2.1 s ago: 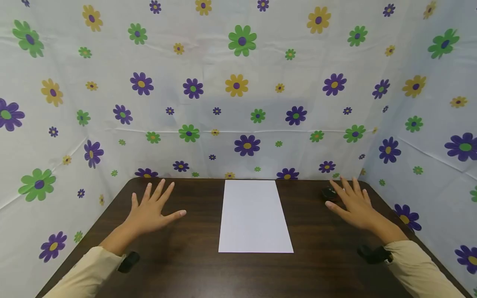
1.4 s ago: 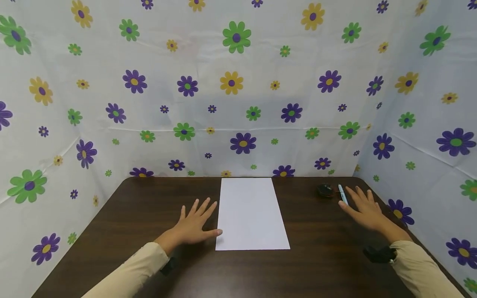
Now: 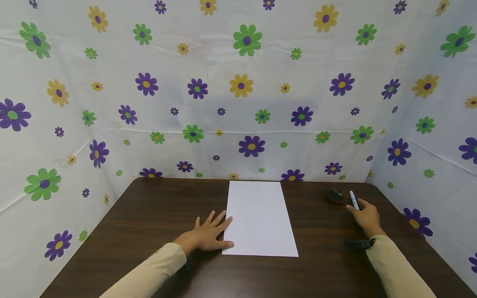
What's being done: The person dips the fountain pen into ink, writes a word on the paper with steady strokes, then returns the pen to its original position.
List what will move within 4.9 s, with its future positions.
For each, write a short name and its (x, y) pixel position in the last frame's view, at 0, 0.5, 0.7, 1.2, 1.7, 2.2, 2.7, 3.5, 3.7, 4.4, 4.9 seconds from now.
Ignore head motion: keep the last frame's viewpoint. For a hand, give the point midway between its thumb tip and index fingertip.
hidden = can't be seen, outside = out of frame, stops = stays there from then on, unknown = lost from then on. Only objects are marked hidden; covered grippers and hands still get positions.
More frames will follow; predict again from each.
right hand: (358, 204) (360, 205) (359, 206) (359, 204) (356, 197) (354, 197) (352, 194) (348, 197) (344, 197) stops

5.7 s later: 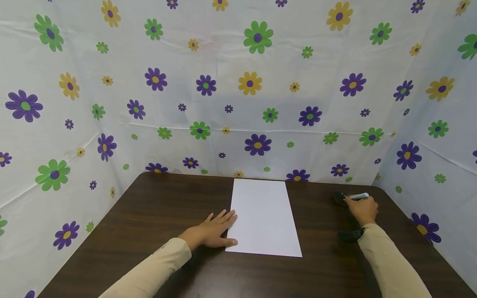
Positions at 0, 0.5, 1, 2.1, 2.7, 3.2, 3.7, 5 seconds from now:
light blue fountain pen: (357, 196) (356, 197) (356, 197) (288, 188) (269, 193) (267, 193) (266, 193) (285, 193)
right hand: (356, 202) (352, 199) (352, 200) (276, 193) (260, 199) (258, 200) (258, 200) (278, 201)

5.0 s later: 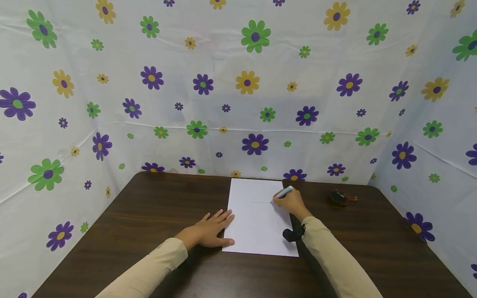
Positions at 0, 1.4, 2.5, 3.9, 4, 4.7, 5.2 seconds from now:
light blue fountain pen: (282, 193) (273, 188) (272, 191) (273, 202) (272, 203) (265, 207) (264, 207)
right hand: (275, 201) (266, 192) (266, 196) (263, 208) (262, 209) (255, 213) (254, 213)

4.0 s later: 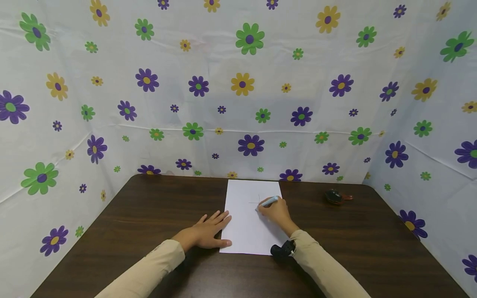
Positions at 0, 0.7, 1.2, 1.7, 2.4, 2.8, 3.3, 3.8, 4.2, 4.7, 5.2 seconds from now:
light blue fountain pen: (268, 203) (261, 207) (260, 207) (273, 199) (270, 200) (272, 201) (277, 203) (281, 206) (284, 208) stops
right hand: (259, 209) (251, 214) (251, 214) (264, 205) (263, 205) (265, 207) (269, 211) (273, 214) (275, 216) unknown

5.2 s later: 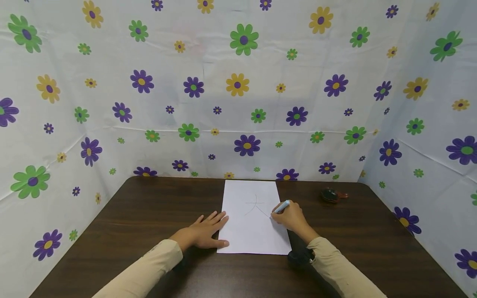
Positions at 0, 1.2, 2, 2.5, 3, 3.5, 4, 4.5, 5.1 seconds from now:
light blue fountain pen: (282, 208) (287, 193) (308, 194) (312, 194) (317, 199) (334, 200) (350, 206) (346, 200) (346, 200)
right hand: (273, 217) (276, 198) (301, 191) (311, 187) (317, 190) (336, 195) (355, 203) stops

